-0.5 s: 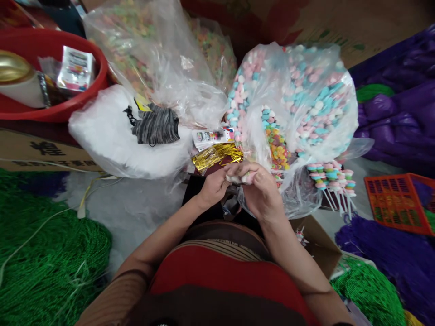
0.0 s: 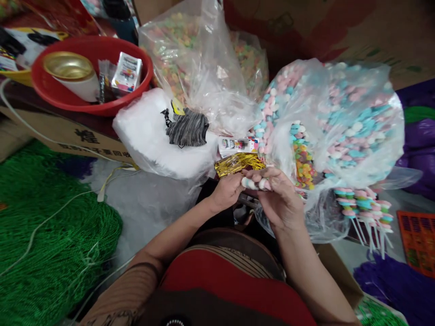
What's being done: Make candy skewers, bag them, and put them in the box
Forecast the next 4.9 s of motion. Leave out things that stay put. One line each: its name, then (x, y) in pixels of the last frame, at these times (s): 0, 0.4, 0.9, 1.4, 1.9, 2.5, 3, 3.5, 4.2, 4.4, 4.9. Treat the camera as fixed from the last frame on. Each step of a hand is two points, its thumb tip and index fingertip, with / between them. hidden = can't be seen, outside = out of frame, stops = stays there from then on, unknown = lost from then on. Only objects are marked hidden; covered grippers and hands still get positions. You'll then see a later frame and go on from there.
marshmallow skewer in printed wrapper: (257, 184) (252, 176) (253, 160) (255, 149) (254, 173) (259, 187) (261, 181) (255, 179) (276, 179) (271, 180) (235, 155)
left hand: (248, 183)/(248, 186) (244, 180)/(244, 182) (249, 173)/(247, 182) (261, 168)/(262, 178) (251, 186)/(251, 190) (244, 185)/(244, 185) (247, 182)/(244, 187) (245, 183)/(243, 184) (260, 191)/(249, 198) (259, 191)/(259, 193) (235, 172)/(238, 175)
right hand: (267, 177)/(263, 177) (252, 180)/(248, 157) (258, 172)/(262, 148) (251, 191)/(241, 190) (268, 189)/(265, 178) (282, 183)/(265, 181) (275, 172)/(267, 172) (252, 185)/(254, 163) (279, 176)/(275, 167) (263, 186)/(261, 165) (269, 171)/(267, 158)

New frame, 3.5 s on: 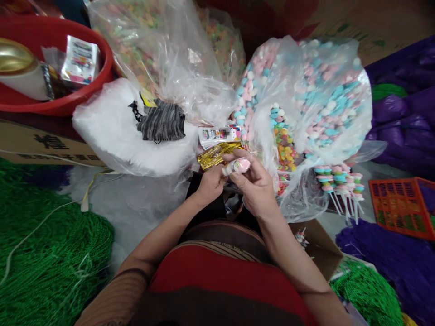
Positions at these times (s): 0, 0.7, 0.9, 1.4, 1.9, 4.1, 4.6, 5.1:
marshmallow skewer in printed wrapper: (237, 168) (256, 166) (251, 167) (215, 146) (212, 141) (218, 149) (240, 146) (262, 153)
gold twist tie: hidden hidden hidden hidden hidden (248, 151) (244, 160) (256, 171)
left hand: (228, 173)/(228, 174) (242, 179)/(233, 188) (241, 179)/(243, 182) (216, 163)/(220, 166) (214, 156)/(213, 159) (221, 158)/(223, 167) (242, 166)/(235, 170) (260, 168)/(250, 175)
right hand: (231, 175)/(232, 152) (257, 162)/(254, 154) (242, 174)/(240, 153) (250, 158)/(247, 145) (237, 162)/(235, 164) (247, 156)/(248, 158) (241, 168)/(239, 172) (260, 175)/(254, 177)

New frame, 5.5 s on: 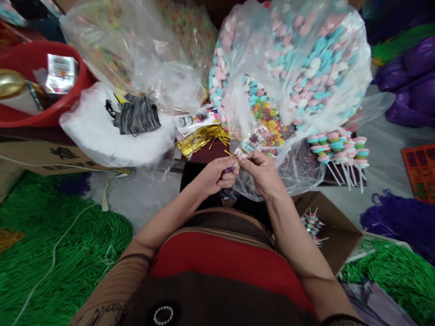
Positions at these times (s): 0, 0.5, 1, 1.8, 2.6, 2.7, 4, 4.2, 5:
marshmallow skewer in printed wrapper: (251, 145) (250, 141) (250, 133) (255, 140) (249, 161) (251, 165) hidden hidden hidden
gold twist tie: (231, 156) (239, 162) (236, 151) hidden hidden hidden hidden hidden hidden
left hand: (241, 159)/(235, 172) (241, 154)/(238, 169) (237, 147)/(231, 158) (247, 162)/(251, 183) (243, 183)/(254, 187) (244, 185)/(255, 189) (209, 125)/(214, 124) (197, 120)/(199, 119) (191, 126)/(191, 116)
right hand: (237, 158)/(239, 160) (239, 156)/(239, 162) (238, 152)/(237, 158) (256, 145)/(248, 148) (258, 162)/(255, 164) (261, 166)/(257, 169) (262, 175)/(255, 172) (261, 178)/(254, 175) (222, 164)/(213, 159)

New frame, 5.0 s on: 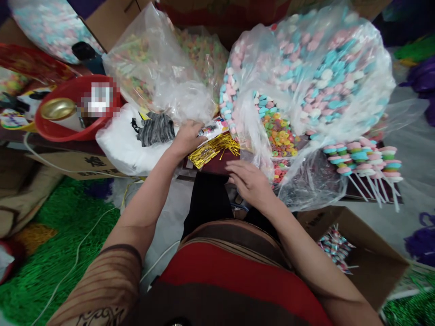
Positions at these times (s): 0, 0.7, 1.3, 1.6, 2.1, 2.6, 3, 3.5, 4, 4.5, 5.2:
stack of printed wrappers: (209, 131) (208, 130) (214, 130) (204, 118) (204, 115) (220, 164) (225, 164) stops
left hand: (203, 137)/(203, 128) (202, 139)/(200, 123) (205, 138)/(207, 119) (198, 127)/(198, 103) (200, 126)/(197, 104) (216, 166)/(225, 154) (218, 158)/(223, 154) (225, 165)/(226, 154) (222, 167)/(225, 156) (230, 172)/(226, 154) (232, 172)/(224, 149)
right hand: (232, 174)/(223, 169) (211, 159)/(206, 155) (212, 159)/(205, 155) (211, 156)/(204, 153) (221, 158)/(216, 154) (232, 151)/(231, 150) (241, 150)/(237, 148) (237, 158)/(232, 153) (237, 167)/(231, 154) (244, 168)/(230, 157) (244, 163)/(230, 154)

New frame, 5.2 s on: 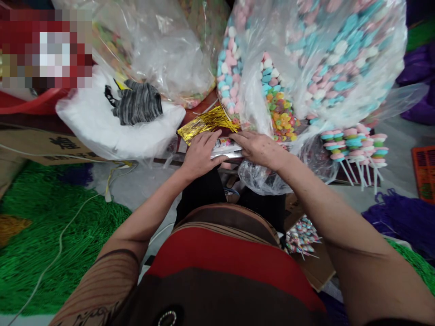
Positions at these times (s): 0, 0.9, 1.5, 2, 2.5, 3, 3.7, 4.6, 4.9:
stack of printed wrappers: (226, 148) (229, 146) (229, 150) (231, 151) (197, 104) stops
thin stack of printed wrappers: hidden hidden (247, 138) (260, 112) (229, 142) (225, 145) (234, 147) stops
single clear printed wrapper: hidden hidden hidden hidden hidden hidden hidden (263, 152) (263, 161)
left hand: (229, 157)/(221, 132) (229, 154)/(221, 129) (224, 153)/(220, 133) (218, 160)/(223, 143) (195, 116)/(190, 98) (220, 130)/(219, 123) (228, 134)/(229, 135) (261, 153)/(242, 163) (255, 158)/(251, 163)
right hand: (241, 148)/(227, 137) (244, 142)/(234, 134) (269, 132)/(258, 125) (251, 131)/(253, 131) (249, 144)/(238, 137) (234, 155)/(230, 135) (245, 137)/(241, 129) (273, 151)/(266, 163) (275, 154)/(273, 173)

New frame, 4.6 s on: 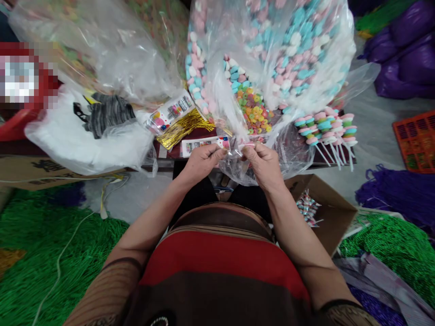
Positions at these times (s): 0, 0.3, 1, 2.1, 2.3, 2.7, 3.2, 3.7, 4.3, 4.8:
single clear printed wrapper: (235, 147) (238, 156) (240, 165) (251, 176) (243, 159) (234, 145) (235, 145) (236, 155) (243, 168) (253, 176)
pastel marshmallow skewer: (349, 129) (349, 129) (349, 129) (349, 129) (349, 129) (343, 127) (391, 110) (279, 165) (262, 173) (257, 176)
left hand: (231, 149)/(219, 161) (229, 154)/(229, 159) (228, 159)/(231, 158) (239, 168)/(244, 171) (232, 157)/(234, 158) (226, 148)/(225, 149) (228, 148)/(223, 148) (228, 154)/(226, 155) (235, 165)/(236, 166) (246, 185)/(248, 171)
right hand: (241, 145)/(241, 157) (244, 148)/(249, 165) (253, 164)/(247, 157) (265, 176)/(257, 176) (317, 154)/(305, 151) (348, 148)/(342, 149) (389, 141)/(377, 140) (312, 179)/(306, 177) (296, 180)/(291, 181) (290, 184)/(282, 186)

